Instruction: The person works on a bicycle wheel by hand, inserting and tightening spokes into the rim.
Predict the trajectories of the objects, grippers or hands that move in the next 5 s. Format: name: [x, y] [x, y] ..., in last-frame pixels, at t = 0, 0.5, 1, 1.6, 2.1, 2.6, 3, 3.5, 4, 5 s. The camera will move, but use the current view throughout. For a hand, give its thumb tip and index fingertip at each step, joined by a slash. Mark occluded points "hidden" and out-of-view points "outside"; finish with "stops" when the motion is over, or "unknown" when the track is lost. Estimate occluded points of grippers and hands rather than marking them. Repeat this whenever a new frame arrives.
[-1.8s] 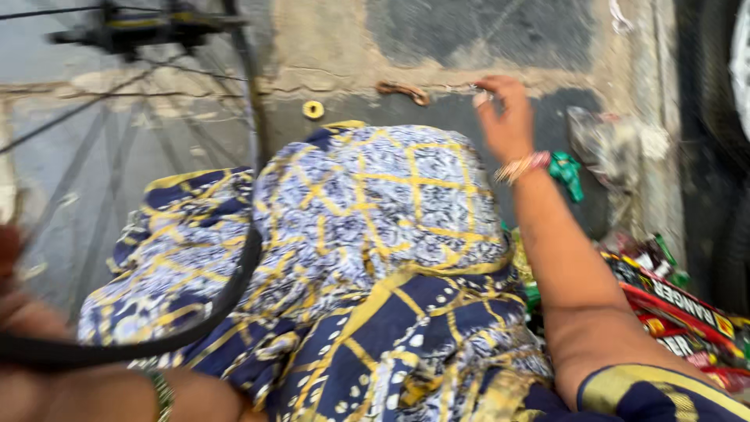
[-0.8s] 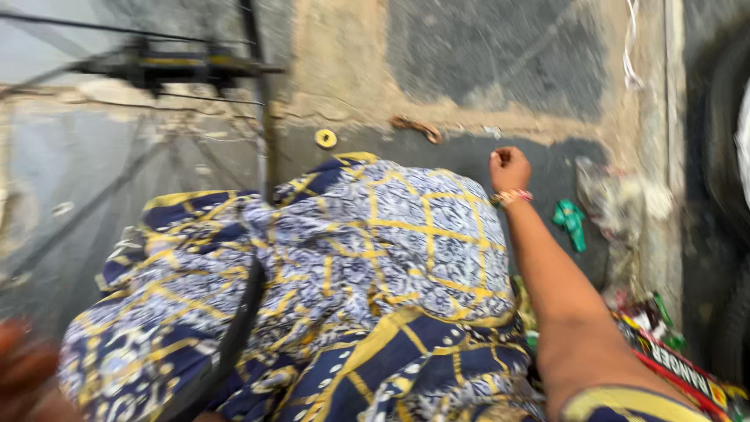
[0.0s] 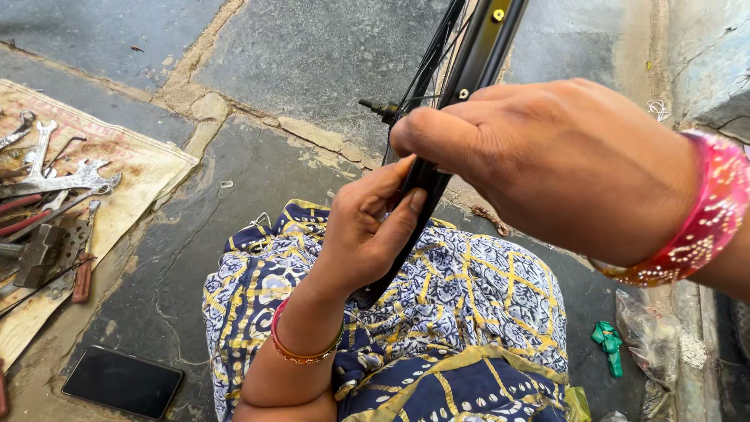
black spoked bicycle wheel: [436, 123] [437, 128] [439, 133] [462, 115] [445, 133] [459, 118] [465, 116] [461, 118] [468, 113] [460, 123]
left hand: [417, 195]/[427, 162] [428, 206]/[426, 207] [426, 215]/[422, 195] [427, 221]/[424, 213] [436, 178]/[432, 175] [440, 185]/[435, 163] [440, 188]/[446, 165] [430, 194]/[447, 170] [440, 194]/[446, 173] [370, 208]/[376, 162]
right hand: [462, 167]/[420, 141] [425, 199]/[420, 180] [415, 196]/[414, 158] [425, 206]/[430, 185] [497, 149]/[493, 138] [437, 183]/[418, 165] [432, 187]/[447, 182] [432, 184]/[427, 173] [442, 185]/[454, 170] [445, 170]/[430, 163]

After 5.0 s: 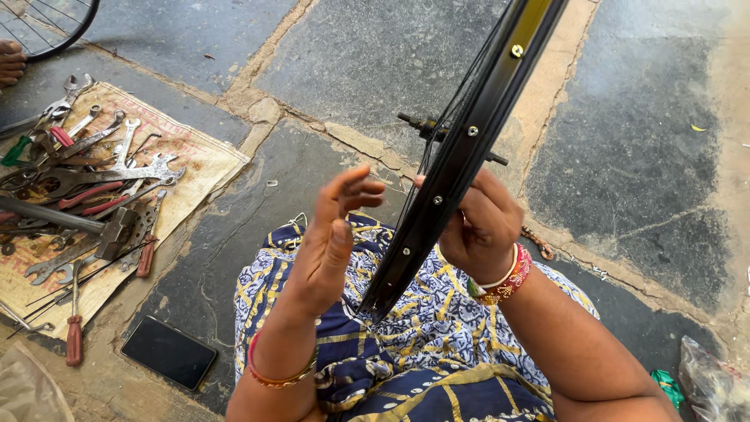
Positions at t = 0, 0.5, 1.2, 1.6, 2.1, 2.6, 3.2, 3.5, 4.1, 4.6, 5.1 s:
black spoked bicycle wheel: [457, 138] [454, 123] [447, 141] [457, 136] [405, 100] [423, 95] [452, 129] [441, 150] [424, 160] [429, 159] [437, 156]
small silver spoke nipple: [437, 199] [452, 158] [457, 155] hidden hidden hidden hidden hidden hidden hidden hidden
small silver spoke nipple: hidden hidden hidden hidden hidden hidden [584, 233] [466, 250] hidden hidden hidden
left hand: [352, 229]/[368, 178] [392, 268]/[398, 231] [392, 264]/[405, 238] [393, 251]/[412, 233] [283, 195]/[284, 179] [300, 229]/[291, 210] [427, 223]/[443, 194] [425, 233]/[437, 201] [422, 239]/[432, 229] [430, 254]/[428, 240] [431, 255]/[430, 219]
right hand: [440, 188]/[425, 180] [437, 144]/[473, 166] [443, 148]/[444, 145] [471, 167]/[495, 153] [562, 216]/[564, 216] [550, 223]/[555, 225] [600, 242]/[590, 234] [503, 275]/[468, 262] [429, 247]/[400, 221] [392, 258]/[400, 239] [401, 260]/[401, 234]

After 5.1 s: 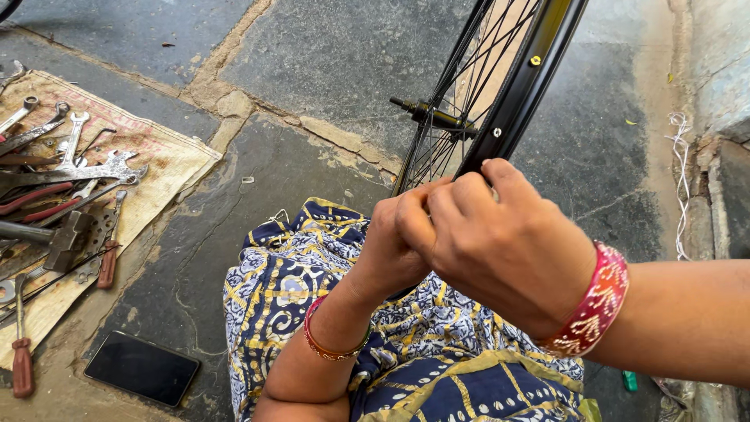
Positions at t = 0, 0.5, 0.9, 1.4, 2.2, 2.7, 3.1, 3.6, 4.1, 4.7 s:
black spoked bicycle wheel: [469, 124] [471, 118] [445, 114] [462, 106] [478, 111] [478, 112] [484, 114] [486, 111] [485, 111] [480, 107]
left hand: [455, 222]/[453, 189] [447, 221]/[440, 182] [422, 189]/[415, 173] [430, 193]/[428, 176] [429, 203]/[433, 190] [443, 207]/[441, 185] [435, 209]/[445, 193] [439, 203]/[440, 189] [431, 201]/[444, 187] [422, 201]/[430, 188]
right hand: [438, 222]/[438, 197] [417, 215]/[412, 182] [494, 141]/[479, 133] [431, 184]/[412, 166] [435, 198]/[428, 181] [430, 196]/[442, 191] [432, 200]/[422, 182] [422, 188]/[441, 176] [428, 199]/[437, 190] [418, 193]/[412, 175]

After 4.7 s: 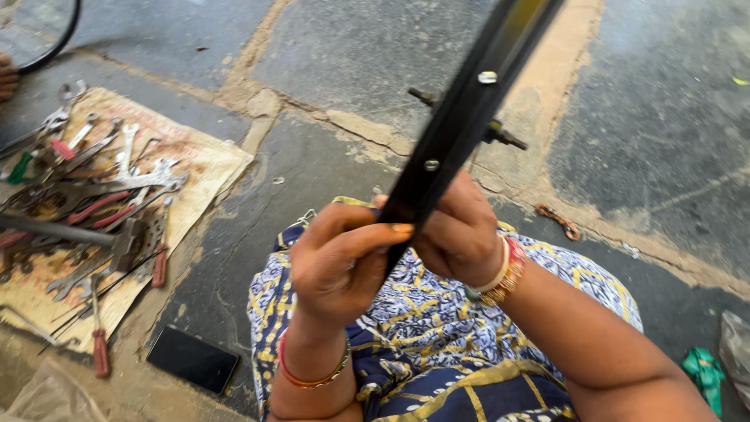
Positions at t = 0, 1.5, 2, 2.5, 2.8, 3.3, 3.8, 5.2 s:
black spoked bicycle wheel: [463, 120] [498, 214] [531, 220] [499, 144] [498, 147] [505, 118] [484, 133] [460, 113]
left hand: [394, 237]/[398, 225] [495, 417]/[457, 363] [490, 378]/[436, 313] [439, 229]/[410, 178] [426, 155]/[398, 69] [402, 71]/[399, 3] [380, 87]/[366, 20] [485, 132]/[469, 123]

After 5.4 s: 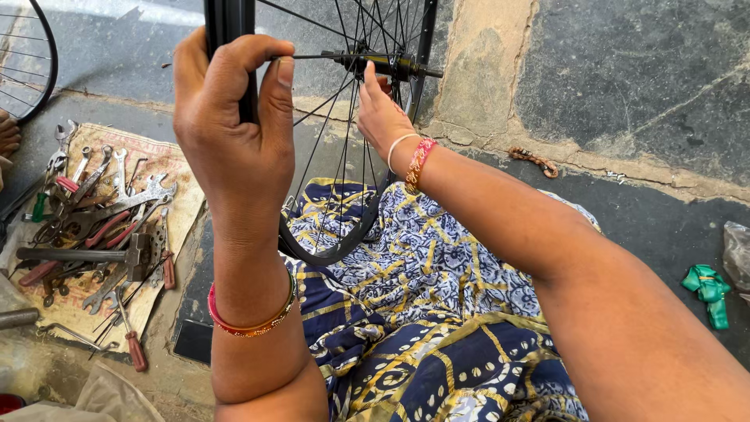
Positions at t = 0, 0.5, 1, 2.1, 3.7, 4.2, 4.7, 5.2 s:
black spoked bicycle wheel: [363, 66] [367, 66] [363, 79] [349, 101] hidden hidden hidden [311, 81]
small silver spoke nipple: hidden hidden hidden hidden hidden hidden [617, 154] [580, 112]
left hand: [292, 55]/[280, 55] [281, 42]/[271, 44] [287, 60]/[275, 51] [302, 155]/[310, 120] unknown
right hand: [374, 117]/[379, 106] [379, 149]/[386, 139] [346, 188]/[331, 199] [355, 121]/[349, 120] [592, 143]/[600, 144] [620, 141]/[627, 141] [627, 133]/[629, 137] [598, 119]/[584, 109]

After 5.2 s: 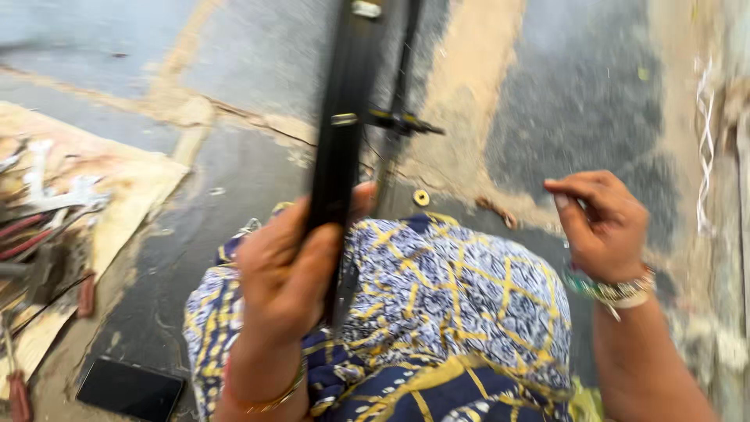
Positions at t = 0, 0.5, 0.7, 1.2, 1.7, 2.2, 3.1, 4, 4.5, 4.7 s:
black spoked bicycle wheel: [369, 121] [350, 165] [329, 159] [341, 179] [339, 167] [341, 175] [340, 164] [316, 178] stops
small silver spoke nipple: [550, 188] [296, 234] hidden hidden hidden hidden hidden hidden hidden hidden
left hand: [321, 227]/[340, 190] [351, 246]/[362, 206] [346, 252]/[358, 207] [356, 263]/[352, 268] [350, 255]/[360, 230] [354, 259]/[357, 257] [352, 253]/[364, 231] [345, 250]/[351, 202] [349, 252]/[360, 235] [350, 256]/[359, 248]
right hand: [562, 196]/[554, 186] [349, 252]/[309, 237] [340, 230]/[291, 197] [309, 276]/[298, 263] [339, 236]/[313, 203] [320, 268]/[315, 251] [336, 251]/[334, 233] [315, 257]/[302, 223] [337, 260]/[310, 247] [351, 256]/[325, 242]

